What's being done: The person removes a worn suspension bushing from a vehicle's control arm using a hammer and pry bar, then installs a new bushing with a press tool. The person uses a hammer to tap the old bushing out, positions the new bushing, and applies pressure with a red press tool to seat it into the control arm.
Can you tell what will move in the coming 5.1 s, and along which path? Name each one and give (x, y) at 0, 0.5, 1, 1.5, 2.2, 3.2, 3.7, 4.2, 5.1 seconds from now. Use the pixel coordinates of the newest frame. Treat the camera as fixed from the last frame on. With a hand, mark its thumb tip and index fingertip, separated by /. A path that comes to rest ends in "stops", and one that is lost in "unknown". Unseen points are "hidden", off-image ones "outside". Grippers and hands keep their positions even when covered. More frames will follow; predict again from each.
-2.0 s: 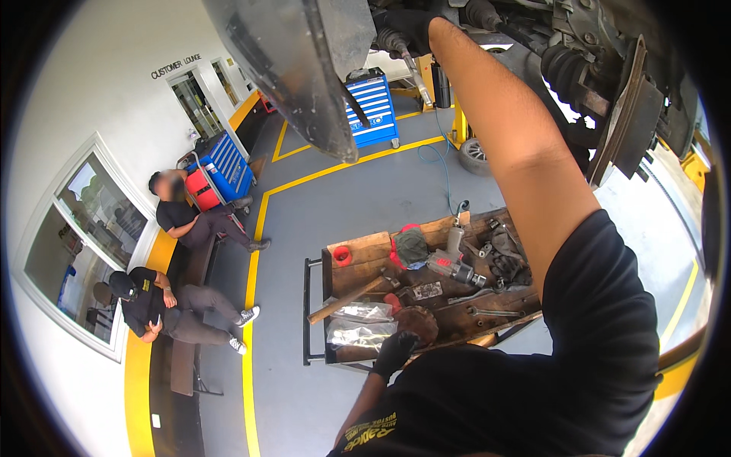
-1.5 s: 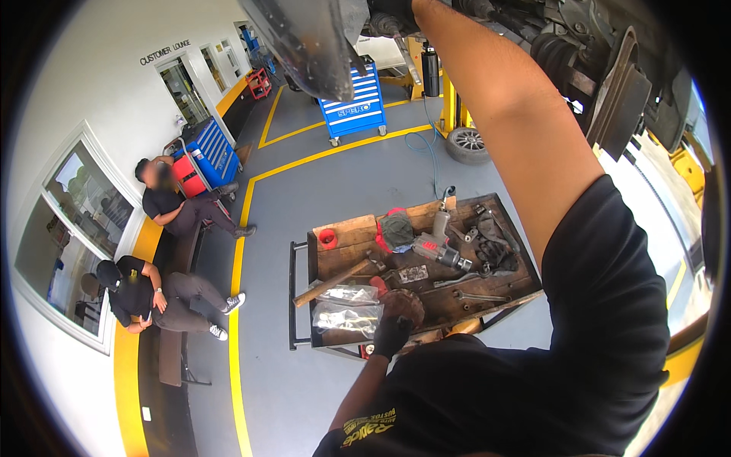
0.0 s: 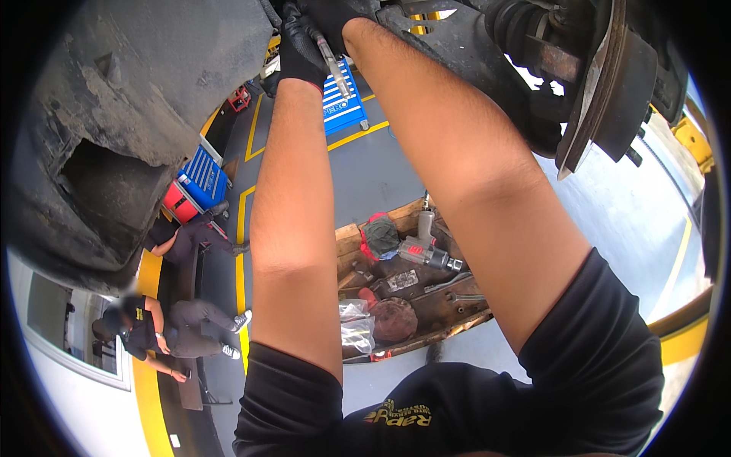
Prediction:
black ribbed rubber boot: (308, 18) (313, 27) (310, 24) (311, 27) (318, 25) (318, 29) (319, 27) (374, 140) (452, 350)
left hand: (287, 7)/(307, 7) (299, 6)/(317, 6) (301, 13)/(315, 10) (303, 12)/(317, 10) (298, 15)/(310, 8) (298, 12)/(315, 2) (301, 17)/(311, 6) (302, 18)/(313, 10) (436, 335)/(446, 326)
right hand: (295, 8)/(296, 12) (302, 7)/(293, 16) (309, 14)/(303, 26) (308, 17)/(310, 31) (308, 26)/(328, 14) (297, 7)/(308, 8) (297, 8)/(305, 12) (310, 7)/(325, 6) (466, 344)/(465, 328)

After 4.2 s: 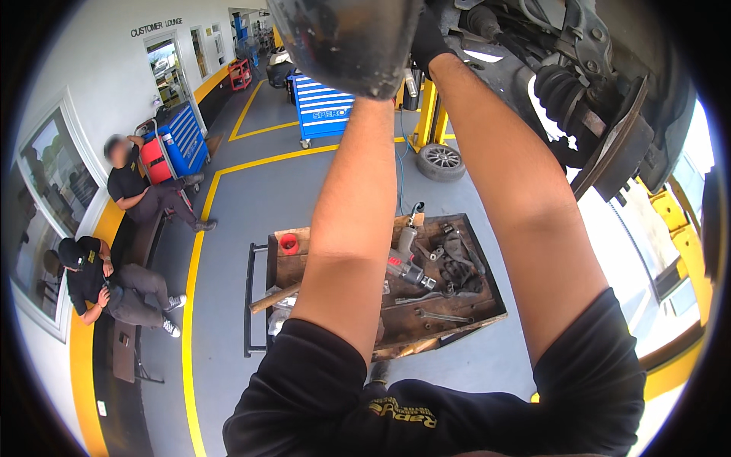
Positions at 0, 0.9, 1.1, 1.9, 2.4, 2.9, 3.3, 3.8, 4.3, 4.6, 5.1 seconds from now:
black ribbed rubber boot: (409, 142) (425, 358) (419, 361) (407, 298) (426, 275) (380, 368) (364, 409) (375, 373) (378, 344) (399, 341) (411, 322)
silver open-end wrench: (442, 316) (442, 316) (442, 316) (442, 316) (442, 316) (442, 316) (440, 310) (438, 303) (432, 342) (424, 343) hidden
left hand: (377, 15)/(385, 12) (413, 340)/(423, 334) (409, 342)/(420, 340) (398, 274)/(402, 281) (428, 264)/(423, 251) (374, 362)/(386, 354) (381, 408)/(362, 395) (391, 372)/(371, 352) (392, 346)/(382, 316) (406, 345)/(401, 315) (405, 321)/(407, 298)
right hand: (385, 9)/(396, 13) (441, 354)/(441, 338) (453, 385)/(452, 372) (405, 326)/(409, 317) (426, 281)/(431, 253) (459, 311)/(456, 302) (441, 315)/(441, 307) (450, 306)/(446, 299) (485, 348)/(467, 331) (445, 362)/(432, 346) (433, 328)/(427, 323)

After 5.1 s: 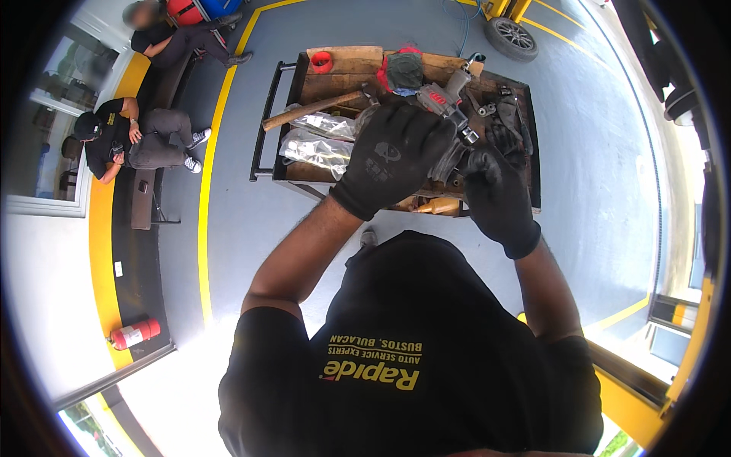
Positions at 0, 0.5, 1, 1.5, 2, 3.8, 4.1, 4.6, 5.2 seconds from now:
black ribbed rubber boot: (443, 158) (448, 146) (451, 159) (459, 188) (466, 161) (331, 198) (352, 123) (508, 6) outside
silver open-end wrench: hidden hidden hidden hidden hidden (459, 209) (442, 176) (449, 173) (449, 173)
left hand: (435, 156)/(447, 123) (410, 96)/(423, 60) (438, 140)/(433, 71) (398, 198)/(443, 81) (493, 161)/(453, 45) (263, 191)/(243, 104) (337, 113)/(305, 69) (526, 72)/(550, 45) outside
right hand: (468, 176)/(463, 167) (491, 192)/(491, 189) (495, 207)/(496, 202) (489, 208)/(495, 204) (483, 211)/(481, 203) (468, 223)/(465, 211) (467, 192)/(468, 193) (486, 94)/(473, 76) outside

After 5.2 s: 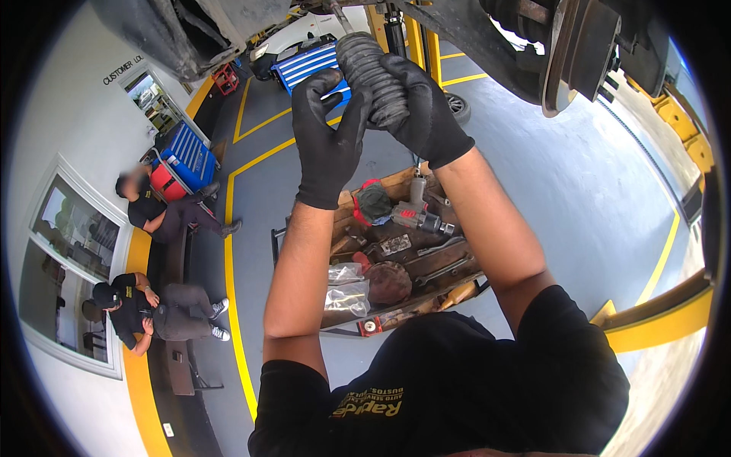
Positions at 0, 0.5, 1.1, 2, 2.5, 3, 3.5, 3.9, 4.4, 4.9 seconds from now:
black ribbed rubber boot: (372, 80) (352, 39) (353, 45) (352, 45) (357, 44) (351, 40) (346, 33) (358, 52) (463, 249) (481, 211)
left hand: (368, 93)/(338, 74) (341, 31)/(330, 25) (337, 43)/(327, 31) (299, 45)/(308, 30) (302, 40)/(313, 24) (327, 52)/(316, 24) (327, 49)/(314, 19) (344, 62)/(327, 41) (353, 283)/(351, 280) (372, 305)/(370, 302)
right hand: (392, 61)/(366, 57) (344, 6)/(333, 13) (350, 12)/(333, 19) (344, 8)/(345, 13) (346, 7)/(345, 12) (339, 4)/(333, 11) (338, 0)/(329, 5) (364, 37)/(343, 38) (465, 263)/(462, 236) (478, 218)/(488, 199)

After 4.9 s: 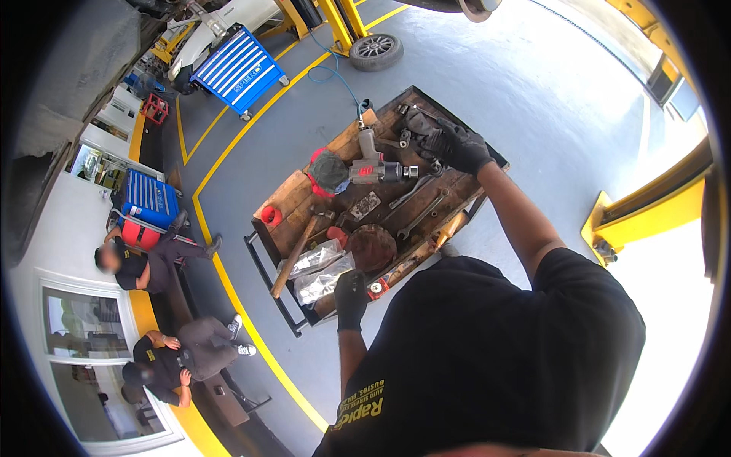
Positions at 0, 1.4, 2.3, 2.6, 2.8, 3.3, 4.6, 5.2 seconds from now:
steel tie rod: (209, 22) hidden (207, 42) (219, 19) (218, 21) outside hidden hidden
left hand: (364, 277)/(360, 274) (361, 386)/(365, 388) (368, 370)/(370, 372) (303, 416)/(299, 418) (333, 417)/(333, 420) (353, 378)/(359, 381) (270, 397)/(278, 404) (195, 292)/(197, 297)
right hand: (439, 152)/(443, 129) outside (181, 22)/(179, 35) (187, 13)/(189, 18) (196, 5)/(191, 10) outside (208, 308)/(209, 306) (254, 246)/(258, 251)

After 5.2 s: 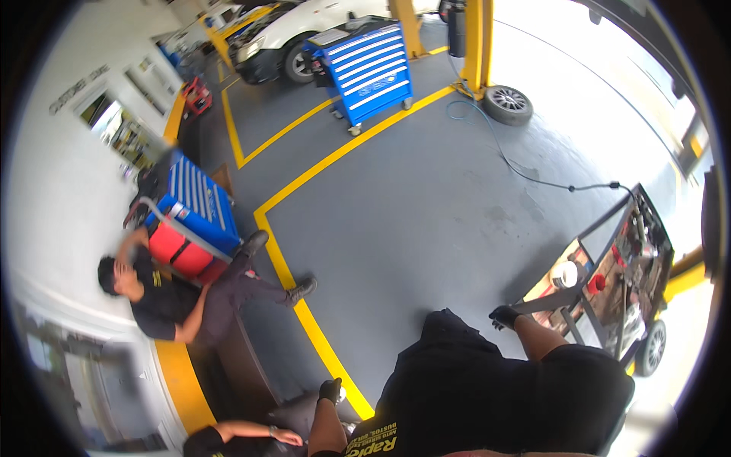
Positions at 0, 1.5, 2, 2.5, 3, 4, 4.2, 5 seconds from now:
red pipe wrench: (631, 300) (631, 300) (631, 300) (631, 300) (631, 300) (624, 309) (634, 304) (693, 251)
clear plastic bag with metal part: (630, 337) (630, 337) (632, 338) (646, 335) (660, 309) (682, 305) stops
left hand: (342, 380)/(341, 386) (627, 323)/(627, 311) (620, 337)/(623, 308) (625, 322)/(626, 305) (639, 284)/(634, 276) (618, 329)/(611, 330) (627, 332)/(622, 334) (688, 276)/(689, 265)
right hand: (489, 316)/(491, 321) outside outside (597, 445)/(596, 443) (636, 404)/(633, 405) (659, 308)/(657, 308) (661, 299)/(659, 300) (685, 297)/(684, 282)

